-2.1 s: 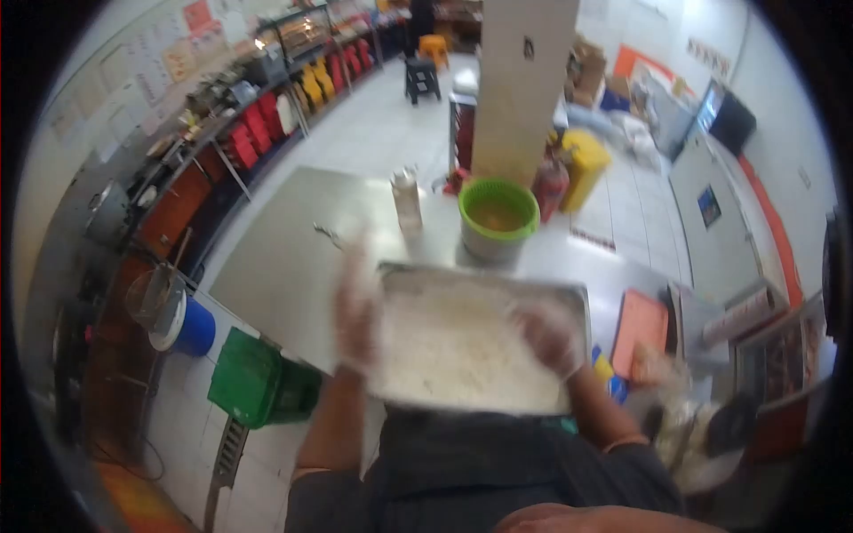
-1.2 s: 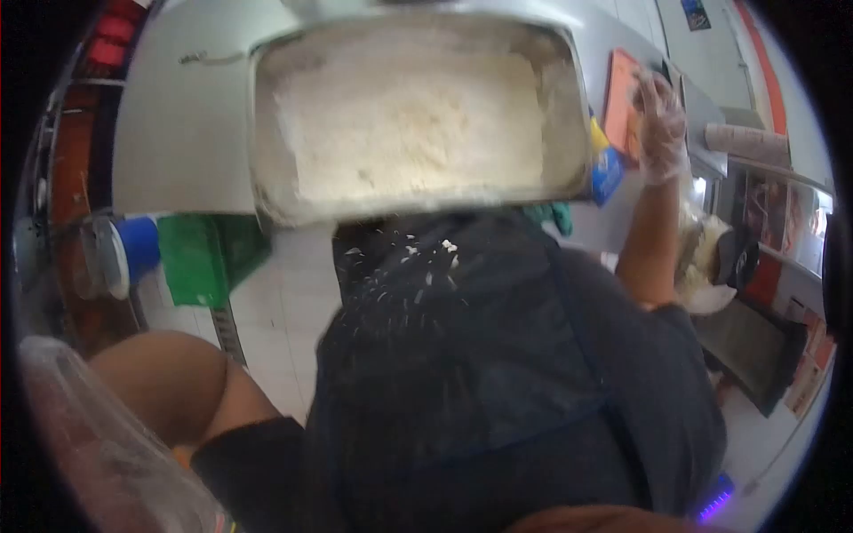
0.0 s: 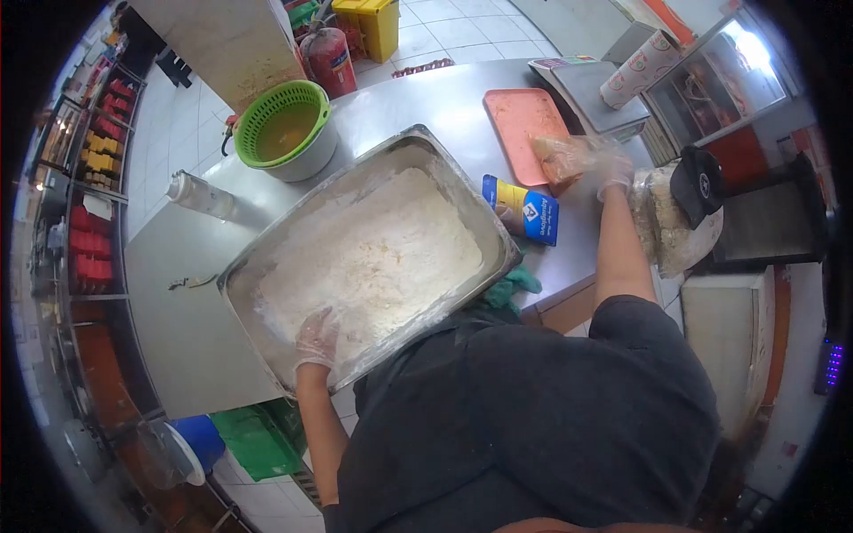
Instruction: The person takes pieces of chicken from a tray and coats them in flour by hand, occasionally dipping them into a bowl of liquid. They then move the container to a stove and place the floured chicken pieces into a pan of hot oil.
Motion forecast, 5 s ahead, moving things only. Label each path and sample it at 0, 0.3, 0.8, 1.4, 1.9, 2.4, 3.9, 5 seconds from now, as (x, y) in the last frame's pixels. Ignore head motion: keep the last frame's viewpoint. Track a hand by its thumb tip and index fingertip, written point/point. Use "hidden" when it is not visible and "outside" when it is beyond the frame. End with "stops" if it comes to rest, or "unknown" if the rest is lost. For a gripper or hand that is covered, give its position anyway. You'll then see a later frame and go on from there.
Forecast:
chicken thigh with yellow skin: hidden hidden hidden hidden hidden hidden (359, 367) (326, 286)
left hand: (336, 324)/(329, 308) (340, 325)/(334, 312) (343, 324)/(337, 311) (341, 326)/(338, 315) (345, 320)/(341, 309) (321, 328)/(313, 312) (295, 378)/(285, 334) (295, 282)/(306, 270)
right hand: (604, 153)/(606, 151) (609, 158)/(606, 153) (576, 151)/(572, 150) (561, 142)/(565, 138) (566, 144)/(571, 141) (598, 147)/(602, 142) (380, 394)/(316, 364) (314, 277)/(312, 258)

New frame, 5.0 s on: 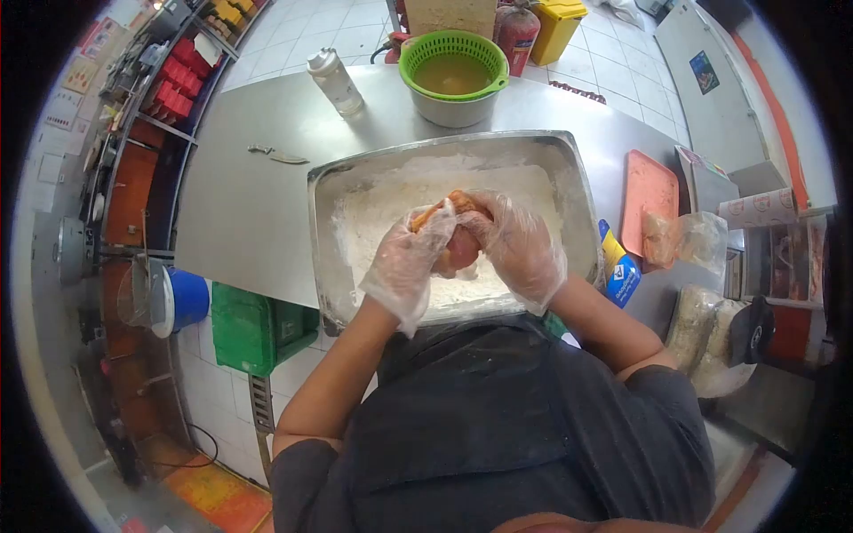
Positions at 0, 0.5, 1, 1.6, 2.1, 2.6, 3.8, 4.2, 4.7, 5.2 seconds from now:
clear plastic bag: (684, 240) (684, 240) (684, 240) (684, 240) (684, 240) (687, 241) (672, 239) (680, 244) (688, 265) (688, 265)
chicken thigh with yellow skin: (453, 232) (455, 230) (441, 224) (447, 256) (395, 254) (403, 242) (415, 235) stops
raw chicken piece: hidden hidden hidden hidden hidden hidden hidden hidden (572, 211) (466, 261)
left hand: (440, 211)/(448, 207) (440, 225)/(442, 221) (430, 199)/(436, 203) (450, 224)/(468, 227) (470, 258)/(476, 236) (415, 269)/(414, 258) (367, 284)/(366, 273) (367, 282)/(364, 277) (446, 244)/(448, 215) (436, 273)/(463, 249)
right hand: (466, 218)/(464, 200) (457, 229)/(452, 217) (451, 245)/(454, 200) (468, 233)/(469, 229) (472, 259)/(471, 242) (694, 223)/(691, 220) (672, 227)/(676, 227) (692, 252)/(688, 250) (639, 249)/(612, 224) (492, 309)/(489, 250)

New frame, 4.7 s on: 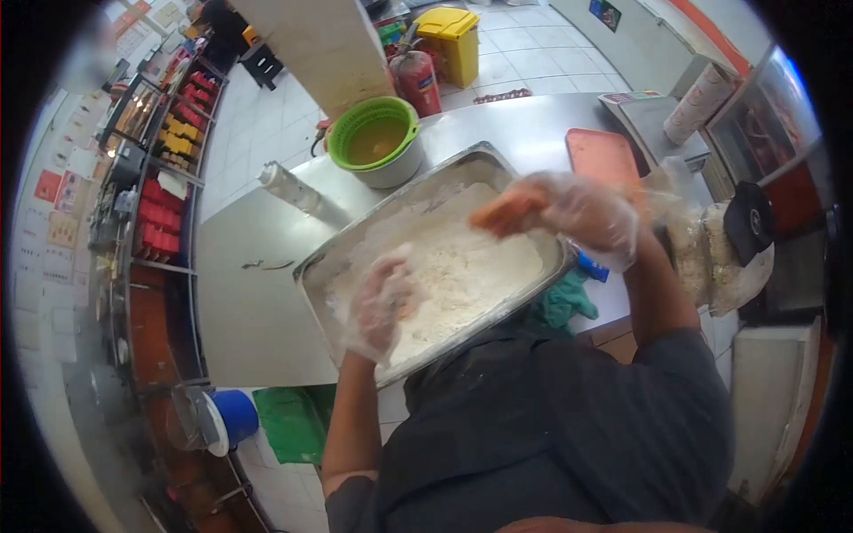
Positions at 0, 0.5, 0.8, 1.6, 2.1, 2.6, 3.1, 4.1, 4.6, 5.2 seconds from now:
clear plastic bag: (662, 193) (662, 193) (662, 193) (662, 193) (662, 193) (647, 196) (640, 193) (628, 198) (635, 195) (655, 204)
raw chicken piece: (507, 211) (434, 292) (491, 453) (383, 319) (386, 296) (403, 300) stops
raw chicken piece: hidden hidden hidden hidden hidden hidden hidden hidden (656, 166) (499, 223)
left hand: (401, 286)/(398, 263) (363, 307)/(385, 284) (381, 428)/(427, 383) (377, 303)/(400, 277) (420, 290)/(405, 265) (393, 334)/(392, 324) (388, 338)/(387, 329) (385, 338)/(383, 328) (369, 339)/(366, 324) (398, 297)/(404, 293)
right hand: (535, 215)/(506, 207) (397, 315)/(376, 277) (404, 430)/(362, 378) (424, 279)/(421, 273) (441, 260)/(427, 256) (668, 193)/(676, 189) (631, 193)/(625, 196) (619, 218)/(619, 218) (663, 157)/(658, 156) (527, 216)/(508, 215)

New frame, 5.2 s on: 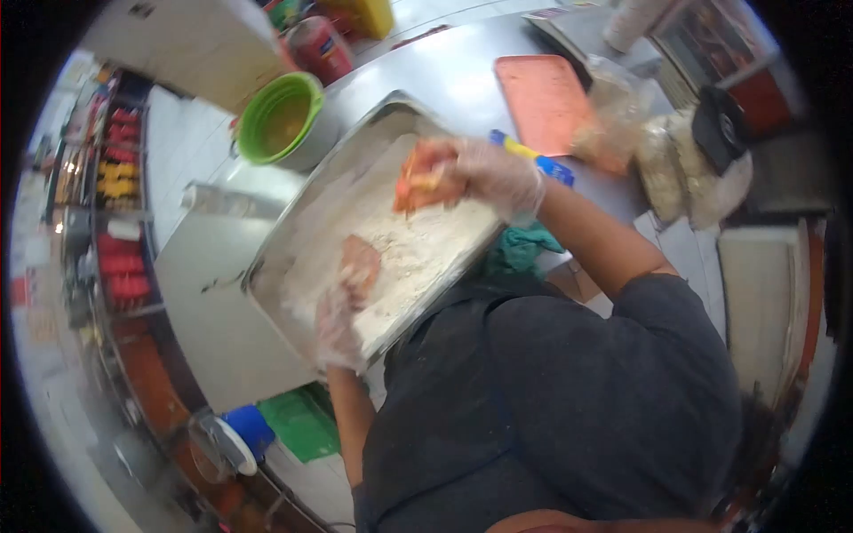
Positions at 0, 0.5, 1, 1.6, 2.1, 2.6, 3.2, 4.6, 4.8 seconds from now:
clear plastic bag: (610, 120) (610, 120) (610, 120) (610, 120) (610, 120) (610, 116) (578, 117) (576, 139) (584, 147)
raw chicken piece: (424, 180) (369, 265) (368, 261) (349, 292) (343, 298) (383, 261) stops
left hand: (339, 287)/(347, 279) (369, 274)/(354, 261) (352, 288)/(331, 269) (316, 271)/(344, 249) (317, 275)/(344, 267) (331, 310)/(337, 305) (325, 313)/(330, 306) (291, 334)/(294, 322) (295, 331)/(296, 320)
right hand: (440, 172)/(420, 176) (359, 254)/(355, 247) (349, 259)/(349, 268) (347, 286)/(367, 260) (361, 286)/(366, 269) (616, 83)/(614, 88) (573, 114)/(570, 118) (572, 171)/(576, 165) (575, 180)/(586, 175)

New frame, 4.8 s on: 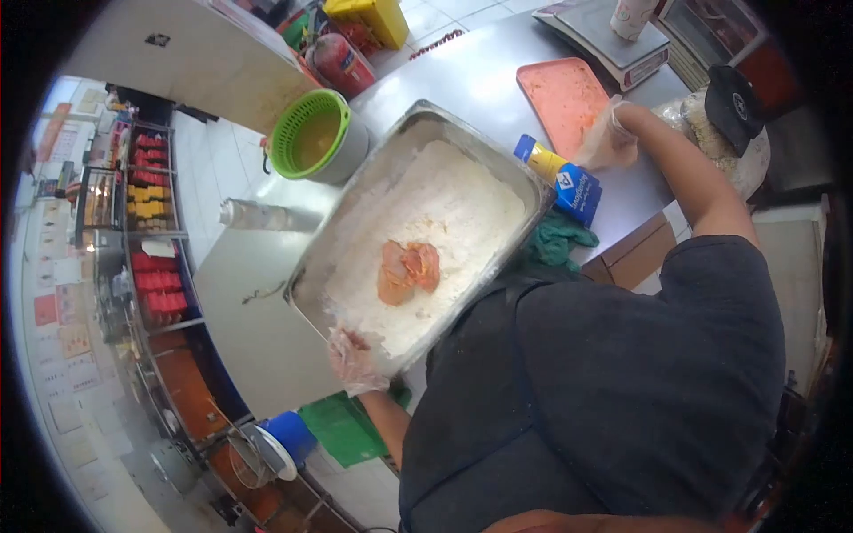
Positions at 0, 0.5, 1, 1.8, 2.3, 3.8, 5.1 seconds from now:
clear plastic bag: (606, 140) (601, 127) (582, 113) (582, 111) (582, 111) (582, 111) (593, 122)
raw chicken piece: hidden hidden (612, 76) (383, 278) (393, 268) (407, 308) (429, 264)
left hand: (339, 335)/(340, 324) (334, 338)/(336, 326) (337, 324)/(336, 314) (391, 285)/(378, 274) (370, 268)/(382, 256) (369, 292)/(401, 258) (381, 326)/(382, 327)
right hand: (600, 173)/(610, 167) (615, 149)/(614, 147) (608, 72)/(607, 74) (401, 279)/(394, 266) (392, 275)/(396, 269) (402, 286)/(397, 281) (602, 124)/(598, 121)

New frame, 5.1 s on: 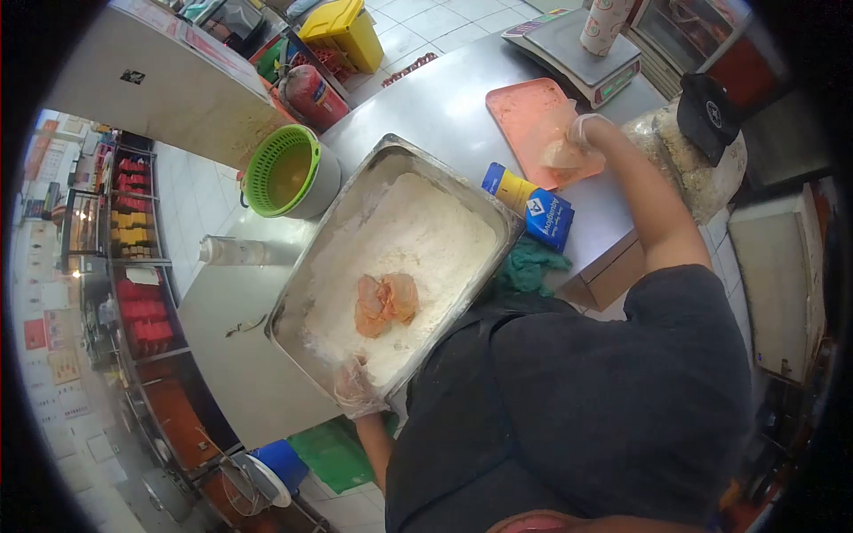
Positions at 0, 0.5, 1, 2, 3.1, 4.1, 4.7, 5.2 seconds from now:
clear plastic bag: (562, 144) (568, 142) (568, 138) (544, 160) (579, 86) (606, 68) (454, 196) (541, 149)
pale pink chicken piece: hidden hidden hidden (547, 161) (585, 83) (611, 73) (493, 182) (616, 97)
left hand: (358, 361)/(360, 362) (342, 375)/(354, 371) (324, 375)/(346, 367) (314, 384)/(341, 372) (311, 368)/(336, 365) (345, 361)/(348, 360) (457, 233)/(445, 204) (509, 157)/(512, 149)
right hand: (572, 146)/(568, 142) (580, 150)/(573, 146) (590, 151)/(584, 152) (540, 176)/(541, 170) (592, 81)/(598, 82) (615, 58)/(607, 54) (515, 190)/(496, 171) (649, 103)/(607, 73)

